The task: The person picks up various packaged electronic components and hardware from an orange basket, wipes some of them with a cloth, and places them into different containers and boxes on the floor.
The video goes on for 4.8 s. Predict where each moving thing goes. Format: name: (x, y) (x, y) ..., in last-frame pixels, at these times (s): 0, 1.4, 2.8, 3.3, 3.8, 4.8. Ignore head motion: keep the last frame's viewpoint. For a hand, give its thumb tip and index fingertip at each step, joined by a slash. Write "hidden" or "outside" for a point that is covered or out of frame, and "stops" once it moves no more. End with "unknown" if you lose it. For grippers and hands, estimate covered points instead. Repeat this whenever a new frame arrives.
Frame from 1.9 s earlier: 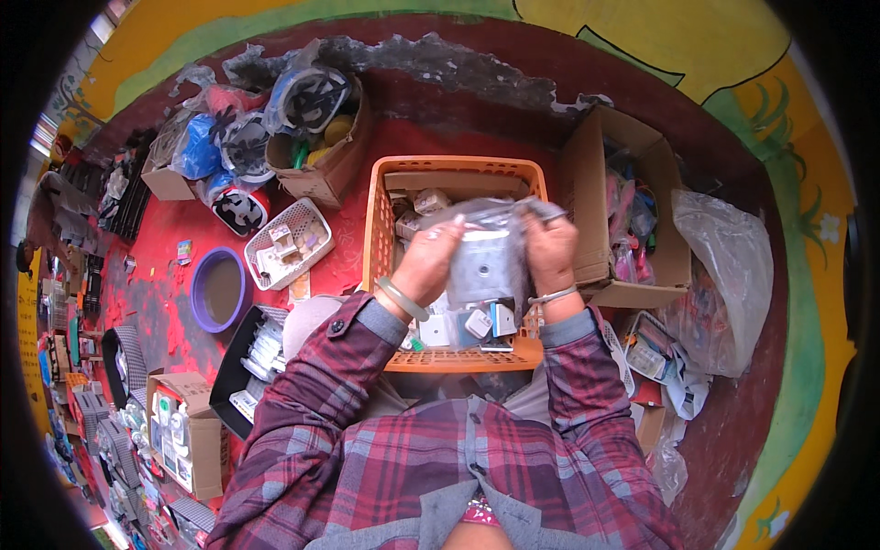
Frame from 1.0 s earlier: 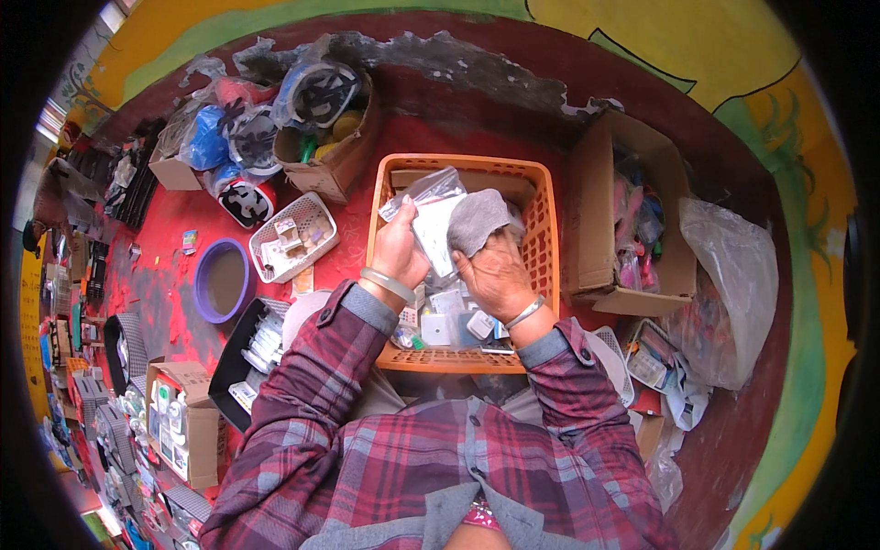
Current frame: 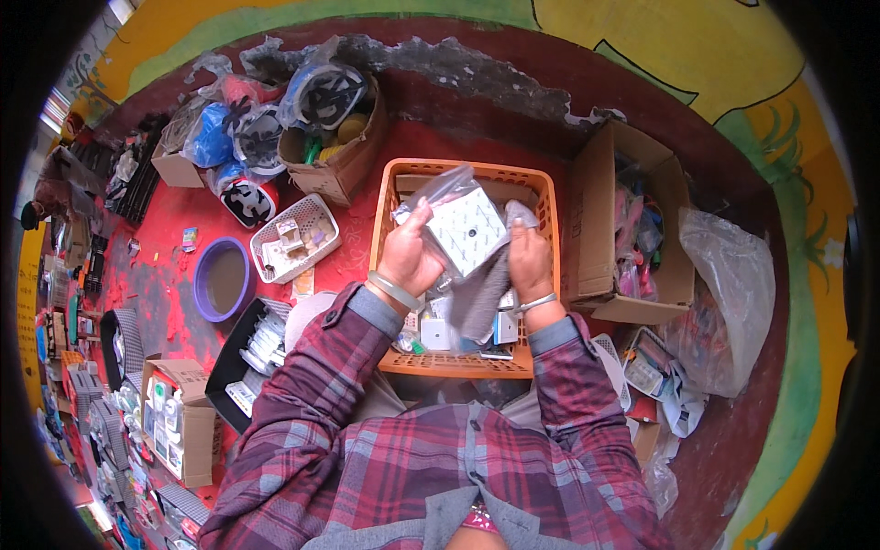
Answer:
white wall plate in clear plastic bag: (461, 225) (466, 237) (491, 206) (465, 256) (453, 218) (458, 209)
grey wiping cloth: (488, 286) (529, 223) (469, 235) (476, 231) (534, 274) (471, 247)
left hand: (424, 199)/(460, 196) (448, 215)/(471, 205) (483, 282)/(499, 242) (498, 296)/(506, 284) (455, 247)/(471, 201) (457, 217)/(493, 217)
right hand: (515, 222)/(511, 225) (557, 208)/(527, 195) (480, 262)/(472, 230) (475, 262)/(462, 244) (551, 217)/(537, 232) (461, 259)/(472, 216)

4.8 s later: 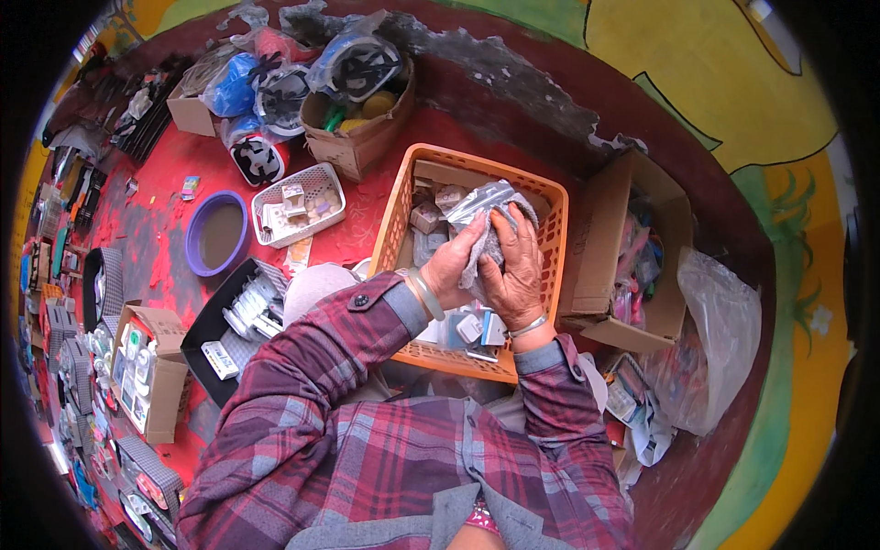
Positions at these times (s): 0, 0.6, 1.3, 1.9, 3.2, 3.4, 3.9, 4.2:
white wall plate in clear plastic bag: (481, 205) (487, 216) (469, 308) (538, 248) (489, 261) (499, 266) (494, 253) (486, 295)
grey wiping cloth: (490, 245) (516, 255) (482, 270) (559, 266) (516, 244) (531, 243) (569, 260) (543, 248)
left hand: (480, 212)/(514, 219) (462, 190)/(501, 188) (480, 325)/(491, 318) (515, 287)/(529, 249) (495, 252)/(496, 255) (504, 255)/(505, 259) (485, 237)/(498, 236) (492, 270)/(494, 281)
right hand: (478, 255)/(495, 214) (540, 225)/(522, 210) (472, 283)/(469, 254) (587, 237)/(572, 231) (516, 234)/(520, 230) (532, 229)/(534, 231) (610, 226)/(601, 225) (581, 225)/(545, 213)

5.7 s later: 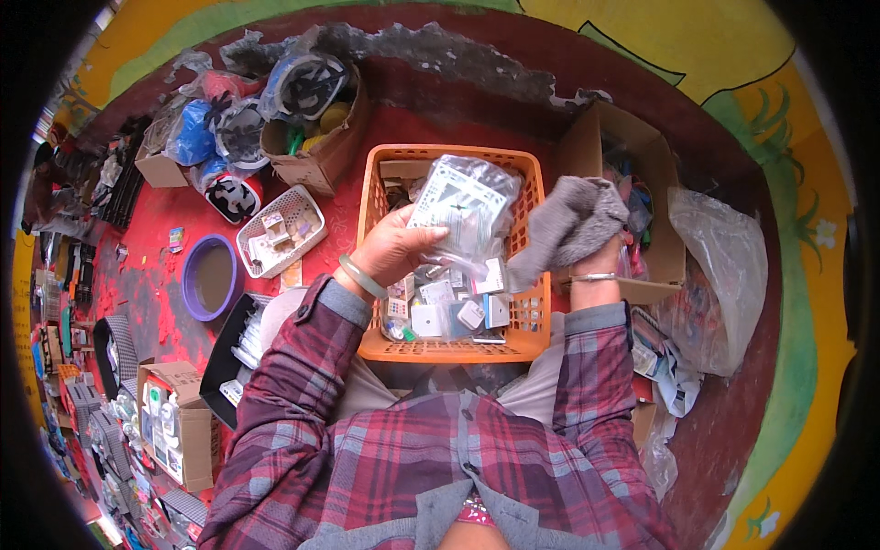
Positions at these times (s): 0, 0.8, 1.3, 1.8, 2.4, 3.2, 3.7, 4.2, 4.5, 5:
white wall plate in clear plastic bag: (463, 209) (494, 220) (452, 186) (476, 219) (445, 207) (422, 171) (461, 189) (421, 167) (455, 185) (443, 183)
grey wiping cloth: (571, 224) (534, 222) (540, 201) (519, 226) (500, 235) (463, 219) (489, 236) (493, 220) (477, 246) (489, 245)
left hand: (443, 231)/(455, 211) (487, 244)/(494, 228) (443, 209)/(451, 191) (462, 212)/(475, 211) (408, 181)/(431, 174) (377, 169)/(405, 148) (422, 182)/(452, 171) (371, 167)/(393, 148) (411, 181)/(440, 168) (392, 172)/(420, 155)
right hand: (609, 193)/(590, 186) (535, 196)/(537, 186) (582, 185)/(549, 175) (501, 208)/(498, 195) (494, 211)/(490, 200) (531, 191)/(488, 174) (496, 206)/(498, 187) (537, 189)/(505, 180) (478, 215)/(478, 197) (486, 221)/(484, 208)

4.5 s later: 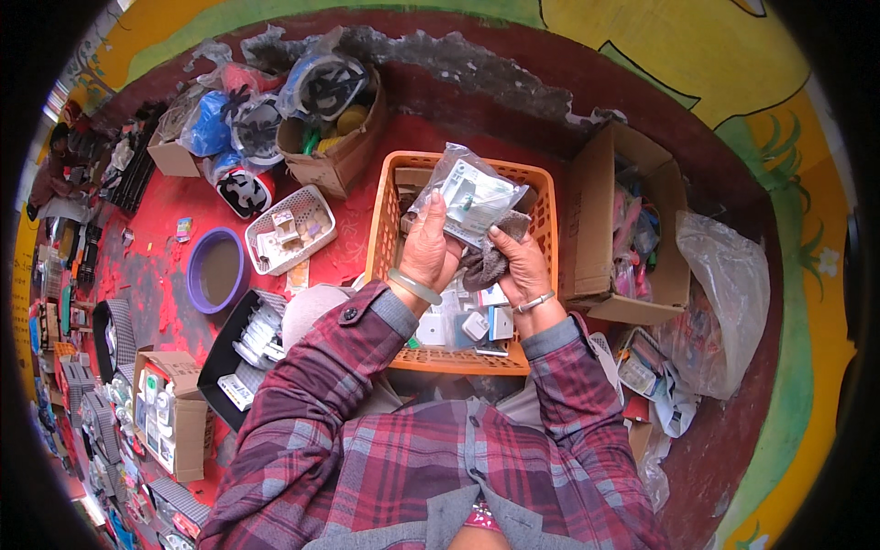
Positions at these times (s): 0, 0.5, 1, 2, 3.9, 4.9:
white wall plate in clear plastic bag: (472, 198) (461, 195) (444, 185) (451, 195) (471, 217) (462, 217)
grey wiping cloth: (490, 260) (501, 259) (541, 212) (534, 223) (522, 241) (508, 253)
left hand: (430, 192)/(459, 181) (411, 181)/(439, 166) (429, 181)/(443, 163) (462, 217)/(461, 184) (452, 213)/(470, 198) (460, 222)/(471, 202)
right hand: (493, 229)/(493, 212) (500, 235)/(498, 222) (598, 214)/(573, 177) (585, 214)/(570, 185) (535, 210)/(525, 211) (490, 253)/(494, 237)

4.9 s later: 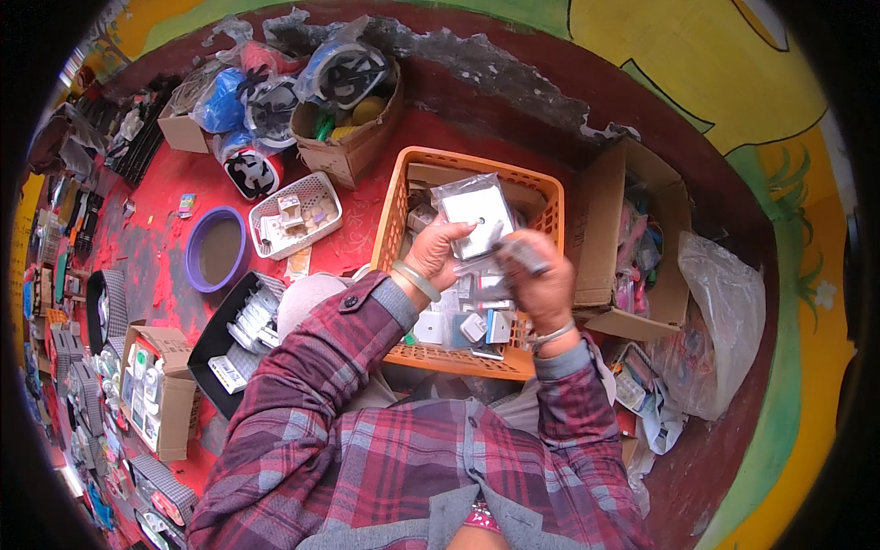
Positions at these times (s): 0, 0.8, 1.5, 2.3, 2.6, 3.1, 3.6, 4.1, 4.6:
white wall plate in clear plastic bag: (476, 217) (489, 261) (482, 224) (475, 217) (480, 205) (444, 196) (426, 204) (223, 348) (289, 354)
grey wiping cloth: (520, 257) (507, 252) (494, 230) (563, 233) (501, 239) (482, 295) (523, 339) (511, 342) (504, 348)
left hand: (473, 222)/(485, 203) (493, 293)/(517, 262) (463, 210)/(495, 213) (436, 187)/(479, 184) (446, 206)/(479, 206) (398, 167)/(443, 158) (421, 210)/(432, 175) (222, 352)/(224, 343) (298, 364)/(296, 364)
right hand: (502, 255)/(507, 240) (513, 236)/(511, 225) (487, 242)/(493, 211) (601, 217)/(592, 201) (475, 268)/(468, 226) (500, 265)/(488, 250) (542, 309)/(535, 299) (517, 315)/(506, 306) (508, 326)/(499, 318)

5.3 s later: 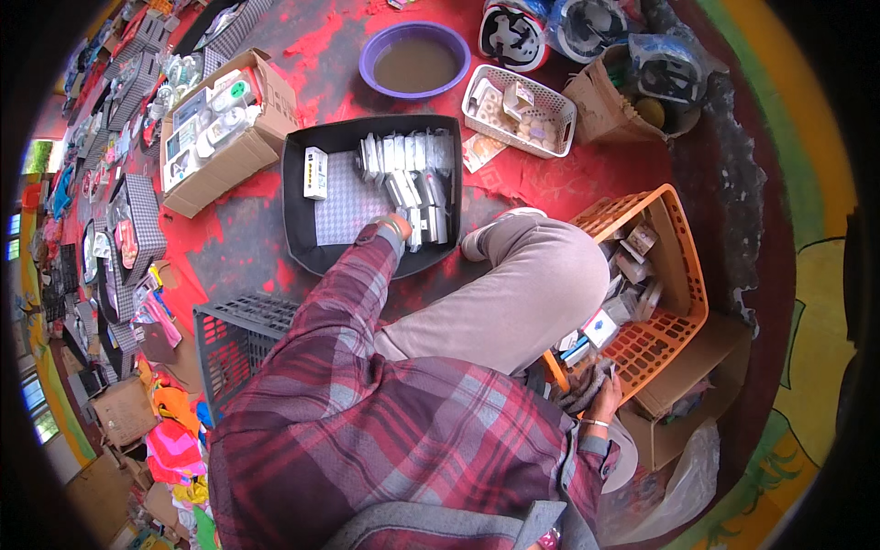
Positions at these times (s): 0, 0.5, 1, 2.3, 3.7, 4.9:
grey wiping cloth: (587, 386) (587, 388) (585, 389) (587, 394) (683, 459) (687, 447)
small packaged white switch: hidden hidden hidden hidden (657, 343) (631, 310)
left hand: (393, 232)/(393, 231) (418, 226)/(409, 225) (409, 201)/(389, 194) (398, 195)/(391, 196) (672, 315)/(672, 306) (634, 313)/(635, 309)
right hand: (605, 375)/(604, 364) (605, 378)/(603, 366) (606, 379)/(604, 368) (611, 383)/(608, 373) (684, 436)/(699, 432) (691, 425)/(711, 421)

